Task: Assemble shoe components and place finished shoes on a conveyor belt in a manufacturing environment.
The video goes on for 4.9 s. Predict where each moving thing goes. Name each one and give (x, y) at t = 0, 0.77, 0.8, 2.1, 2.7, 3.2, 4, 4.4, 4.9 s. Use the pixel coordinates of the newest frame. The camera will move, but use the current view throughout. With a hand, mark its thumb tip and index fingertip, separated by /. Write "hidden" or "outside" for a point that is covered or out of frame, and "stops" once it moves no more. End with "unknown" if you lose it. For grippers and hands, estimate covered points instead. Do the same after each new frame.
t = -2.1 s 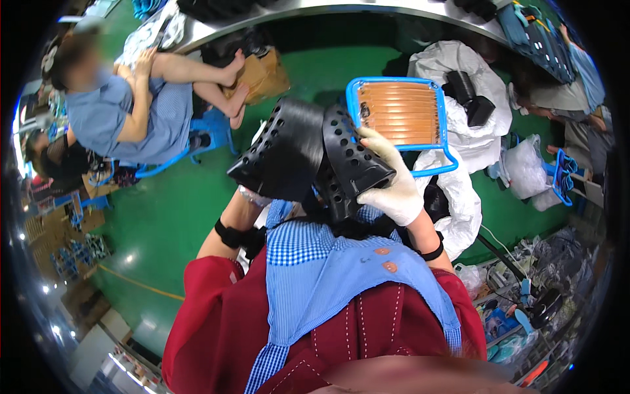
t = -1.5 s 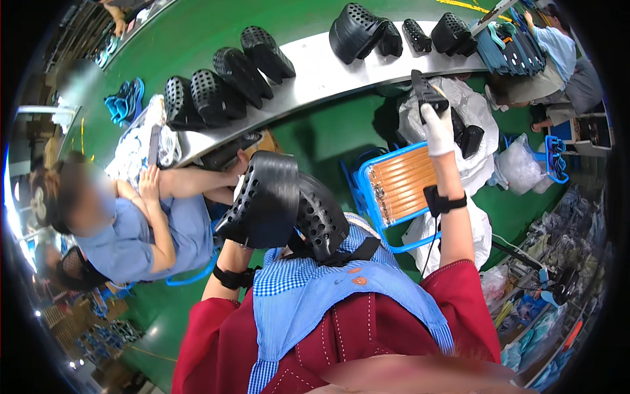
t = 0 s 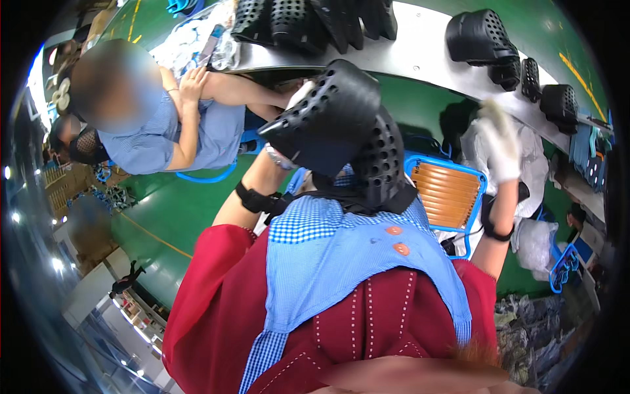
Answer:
thick stack of black perforated shoe uppers: hidden (316, 77) (316, 77) (341, 80) (415, 88) (442, 61) (444, 45) stops
small stack of black perforated shoe uppers: hidden (456, 105) (469, 104) (503, 41) (503, 41) (503, 41) hidden hidden hidden
right hand: (478, 129)/(489, 101) (464, 131)/(482, 104) (477, 128)/(495, 104) (499, 80)/(511, 60) (413, 123)/(449, 84) (448, 68)/(469, 61) (465, 166)/(479, 160) (423, 283)/(427, 281) (409, 301)/(410, 298)

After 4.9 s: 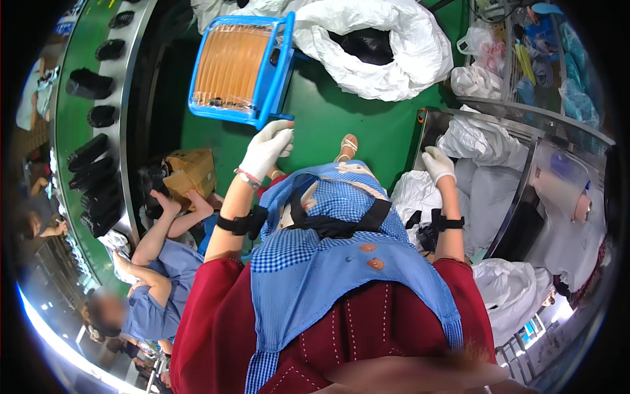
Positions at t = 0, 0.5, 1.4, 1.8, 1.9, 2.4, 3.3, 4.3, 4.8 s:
large white woven sack: (372, 49) (372, 49) (376, 68) (374, 61) (373, 56) (372, 64) (372, 68) (385, 59) (391, 61)
left hand: (289, 133)/(291, 126) (350, 56)/(345, 55) (380, 87)/(377, 96) (357, 70)/(356, 70) (344, 64)/(345, 63) (343, 69)/(340, 69) (375, 86)/(366, 92) unknown
right hand: (425, 151)/(426, 147) (415, 54)/(416, 54) (401, 71)/(405, 71) (400, 60)/(399, 62) (391, 45)/(389, 45) (387, 66)/(386, 66) (395, 80)/(392, 80) (409, 12)/(413, 10) (413, 17)/(413, 9)

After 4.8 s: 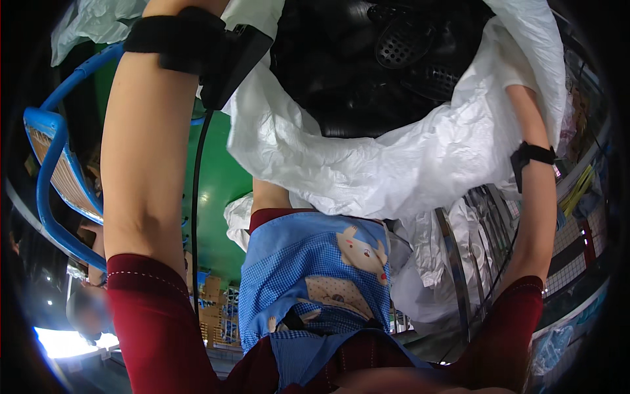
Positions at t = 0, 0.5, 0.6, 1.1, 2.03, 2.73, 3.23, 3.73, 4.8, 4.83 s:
large white woven sack: (389, 84) (341, 77) stops
black perforated shoe upper: hidden outside outside (359, 116) (326, 77) (326, 90) (320, 90) (308, 82) (317, 72) (315, 71)
nested black perforated shoe uppers: hidden hidden hidden hidden (311, 15) (311, 15) (290, 19) (291, 23) (305, 100) (305, 99)
right hand: (479, 39)/(490, 24) outside outside (363, 61)/(357, 58) (396, 65)/(394, 41) (344, 52)/(350, 40) (300, 21)/(300, 17) (290, 26)/outside (335, 62)/(331, 31) (331, 55)/(332, 22)

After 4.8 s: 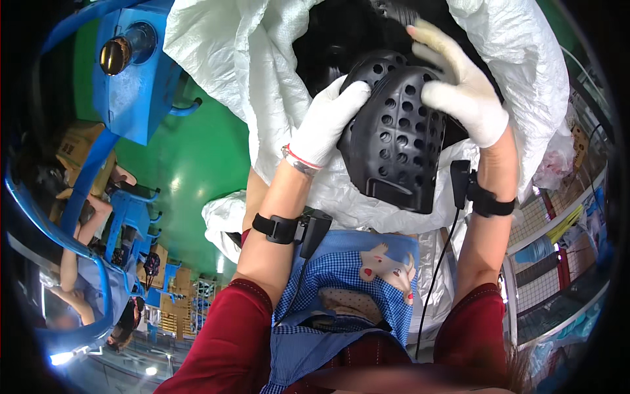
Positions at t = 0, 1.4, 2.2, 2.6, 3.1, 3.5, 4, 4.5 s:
short stack of black perforated shoe uppers: hidden (456, 78) (451, 96) (421, 104) (419, 101) (420, 103) (414, 103) (417, 89)
left hand: (369, 87)/(379, 76) (357, 50)/(324, 3) (398, 92)/(394, 62) (429, 142)/(406, 72) (410, 118)/(409, 91) (399, 92)/(402, 82) (416, 104)/(403, 72) (416, 115)/(384, 52)
right hand: (423, 84)/(415, 36) (488, 53)/(499, 57) (478, 90)/(482, 77) (436, 117)/(441, 105) (444, 115)/(468, 82) (427, 116)/(430, 100) (416, 118)/(411, 110) (443, 88)/(437, 78)

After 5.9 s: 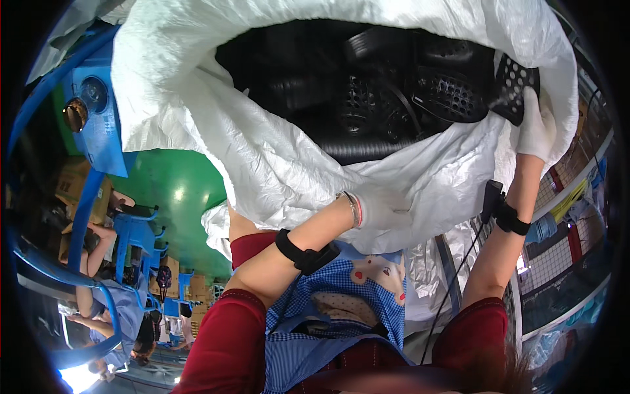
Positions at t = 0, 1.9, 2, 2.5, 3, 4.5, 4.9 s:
large white woven sack: (349, 108) (337, 100) (337, 100) (337, 100) (337, 100) (350, 105) (345, 106)
medium stack of black perforated shoe uppers: (450, 97) (442, 98) (439, 98) (430, 109) (422, 136) hidden hidden
left hand: (409, 221)/(405, 211) (396, 143)/(392, 113) (397, 145)/(392, 112) (397, 144)/(400, 97) (406, 169)/(391, 78) (315, 144)/(311, 129) (309, 141)/(293, 139)
right hand: (527, 89)/(528, 80) (451, 104)/(448, 95) (447, 99)/(441, 90) (430, 140)/(421, 118) (435, 145)/(424, 130) (365, 168)/(366, 169) (344, 173)/(346, 171)

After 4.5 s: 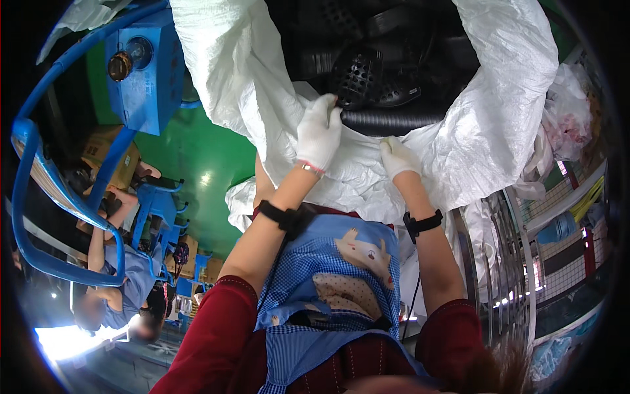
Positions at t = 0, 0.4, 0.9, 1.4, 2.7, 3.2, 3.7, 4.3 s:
large white woven sack: (372, 84) (367, 85) (380, 27) stops
long stack of black shoe uppers: (389, 121) (389, 121) (376, 115) (376, 119) (371, 275) hidden outside (128, 392)
left hand: (336, 110)/(333, 97) (332, 113)/(317, 112) (333, 97)/(318, 103) (336, 91)/(340, 99) (330, 284)/(328, 190) outside outside (139, 386)/(133, 385)
right hand: (385, 142)/(386, 146) (363, 142)/(366, 142) (384, 131)/(375, 137) (393, 117)/(376, 127) (468, 225)/(467, 163) unknown

